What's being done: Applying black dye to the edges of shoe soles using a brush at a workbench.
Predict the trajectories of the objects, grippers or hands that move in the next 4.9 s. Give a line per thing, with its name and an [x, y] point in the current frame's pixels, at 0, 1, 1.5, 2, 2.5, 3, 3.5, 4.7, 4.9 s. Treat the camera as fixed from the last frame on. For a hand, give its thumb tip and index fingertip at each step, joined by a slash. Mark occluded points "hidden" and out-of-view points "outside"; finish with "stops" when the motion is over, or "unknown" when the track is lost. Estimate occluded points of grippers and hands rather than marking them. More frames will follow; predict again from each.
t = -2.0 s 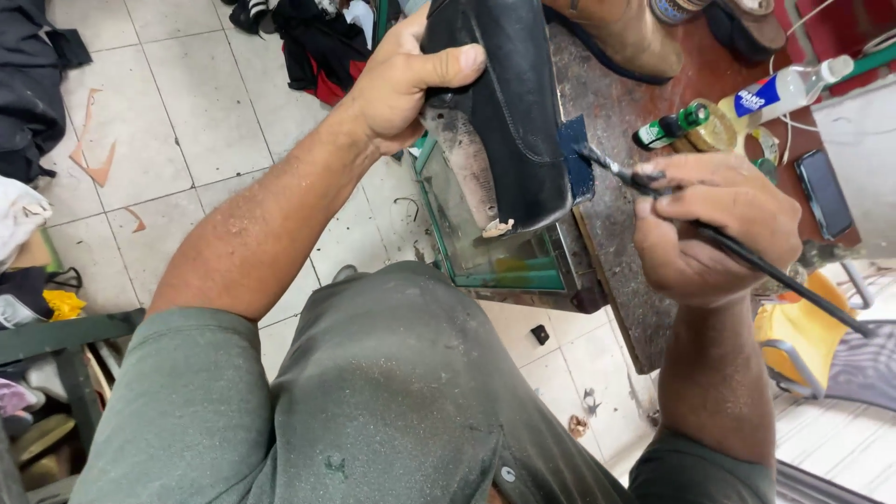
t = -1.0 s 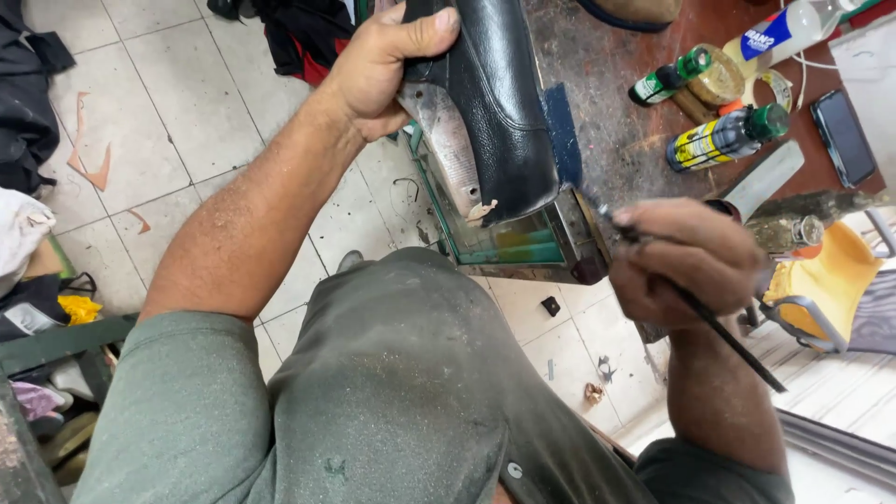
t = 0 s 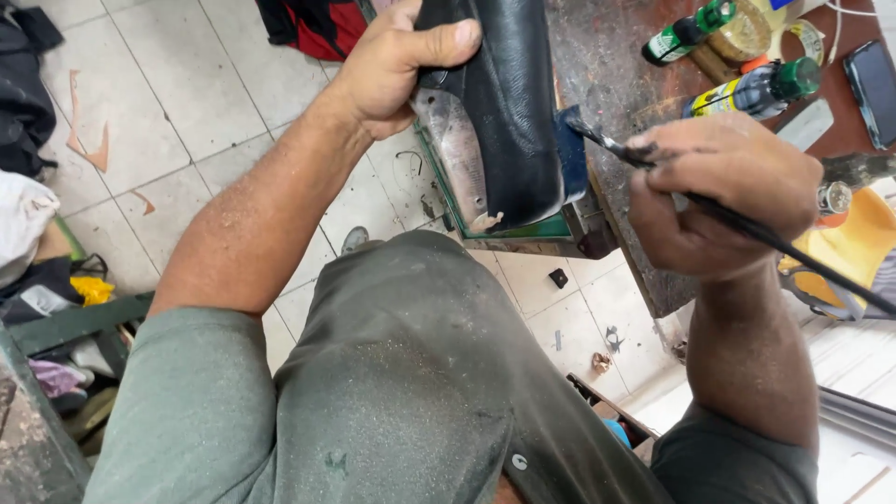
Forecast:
black leather shoe: [493, 98] [527, 122] [529, 122] [511, 126] [543, 127] [540, 124] [514, 105] [505, 84] [505, 75]
thin black paintbrush: [735, 221] [802, 230] [803, 215] [806, 215] [818, 225] [749, 177] [729, 81] [710, 188] [660, 191]
left hand: [474, 39]/[485, 13] [512, 114]/[497, 114] [511, 179]/[493, 98] [482, 161]/[480, 101] [513, 170]/[531, 99] [529, 169]/[531, 81] [504, 157]/[505, 47] [507, 136]/[492, 20] [522, 110]/[503, 6]
right hand: [646, 165]/[649, 193] [765, 206]/[769, 207] [752, 199]/[753, 208] [755, 205]/[760, 213] [800, 229]/[820, 229] [700, 168]/[739, 159] [653, 86]/[678, 69] [610, 131]/[629, 145] [601, 133]/[604, 149]

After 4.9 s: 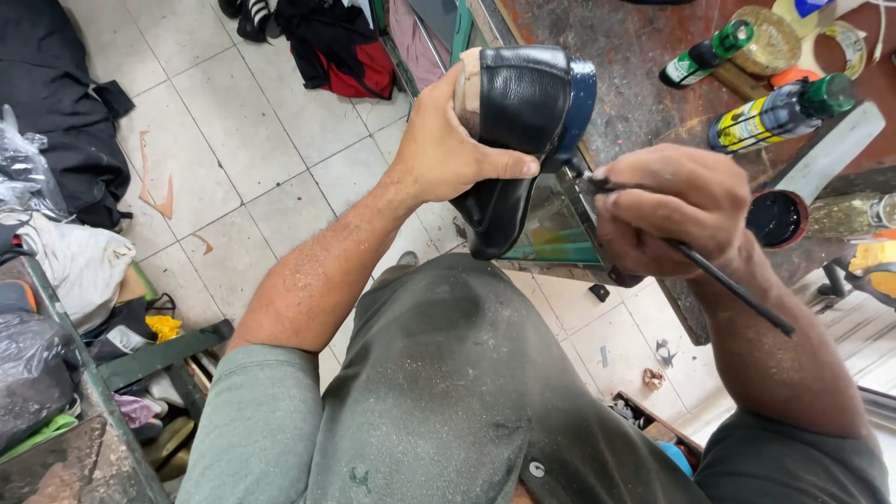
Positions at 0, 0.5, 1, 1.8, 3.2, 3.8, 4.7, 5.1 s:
black leather shoe: [518, 137] [531, 143] [537, 151] [543, 156] [549, 152] [542, 144] [532, 150] [532, 152]
thin black paintbrush: [679, 248] [707, 228] [718, 227] [729, 228] [712, 212] [700, 222] [685, 218] [691, 222]
left hand: [536, 169]/[512, 75] [556, 145]/[538, 70] [560, 157]/[546, 74] [568, 167]/[534, 76] [577, 143]/[568, 84] [567, 136]/[558, 85] [559, 140]/[550, 107] [557, 143]/[550, 103]
right hand: [614, 192]/[619, 208] [632, 163]/[633, 190] [654, 157]/[645, 185] [656, 173]/[651, 193] [644, 165]/[652, 179] [638, 177]/[638, 200] stops

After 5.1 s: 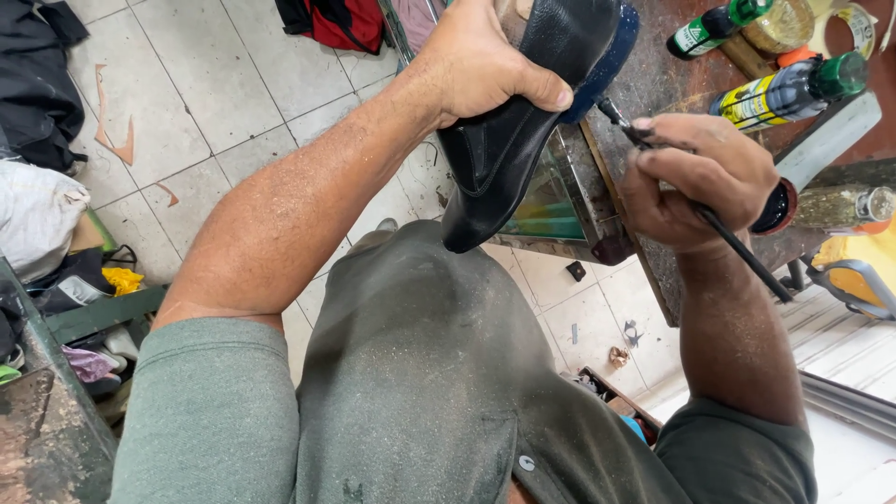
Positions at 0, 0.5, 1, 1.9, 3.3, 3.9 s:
black leather shoe: [532, 112] [534, 115] [535, 117] [516, 114] [467, 77] [544, 89]
thin black paintbrush: [694, 200] [703, 199] [738, 178] [737, 192] [688, 140] [692, 192]
left hand: [561, 103]/[558, 57] [565, 113]/[564, 44] [561, 123]/[549, 41] [515, 154]/[503, 31] [490, 60]/outside [585, 64]/[574, 2]
right hand: [641, 154]/[637, 168] [649, 149]/[643, 173] [665, 125]/[664, 146] [664, 145]/[659, 170] [630, 99]/[649, 114] [623, 135]/[619, 148]

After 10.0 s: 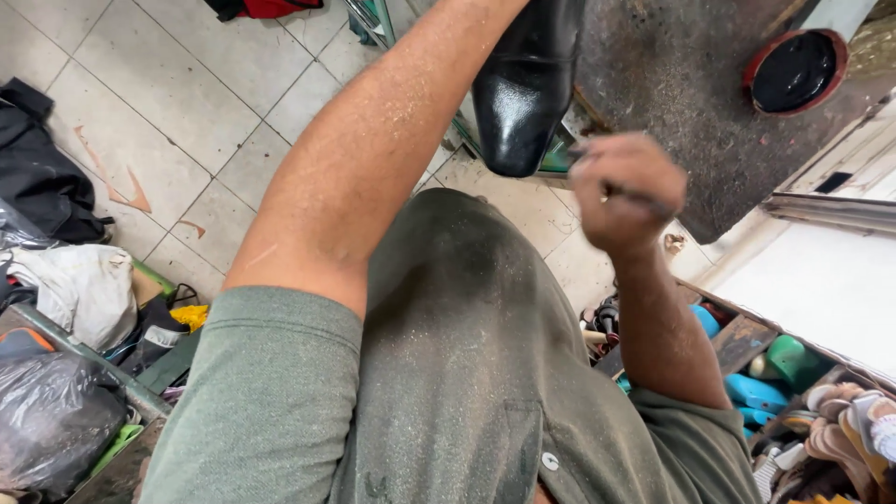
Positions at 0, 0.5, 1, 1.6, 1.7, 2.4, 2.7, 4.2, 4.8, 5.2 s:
black leather shoe: hidden hidden [517, 29] [502, 91] [497, 88] [486, 38] outside outside outside outside
thin black paintbrush: [623, 190] [649, 206] [671, 158] [708, 140] [714, 198] [714, 242] [796, 275] [809, 267] [798, 237] [859, 225]
right hand: [574, 157]/[578, 184] [578, 166]/[587, 182] [624, 119]/[634, 137] [611, 96]/[628, 117] [615, 166]/[610, 190] [624, 199]/[630, 218] [720, 245]/[728, 248] [749, 242]/[769, 236] [746, 190]/[758, 198] [803, 189]/[825, 195]

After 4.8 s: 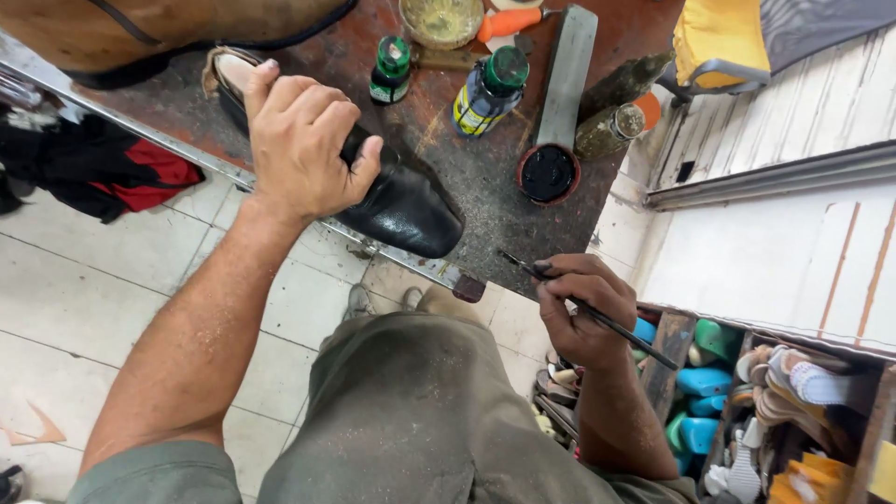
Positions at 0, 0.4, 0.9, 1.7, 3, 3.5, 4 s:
black leather shoe: [350, 168] [368, 163] [359, 165] [360, 182] [366, 191] hidden hidden
thin black paintbrush: [588, 309] [641, 270] [680, 241] [645, 242] [546, 273] [546, 260] [529, 240]
left hand: [380, 136]/[348, 126] [400, 145]/[355, 132] [375, 126]/[339, 144] [373, 129]/[332, 138] [331, 138]/[342, 169] unknown
right hand: [541, 284]/[550, 289] [595, 254]/[609, 256] [646, 232]/[651, 236] [604, 222]/[615, 224] [502, 257]/[513, 264] [501, 245]/[507, 257] [484, 231]/[491, 245]

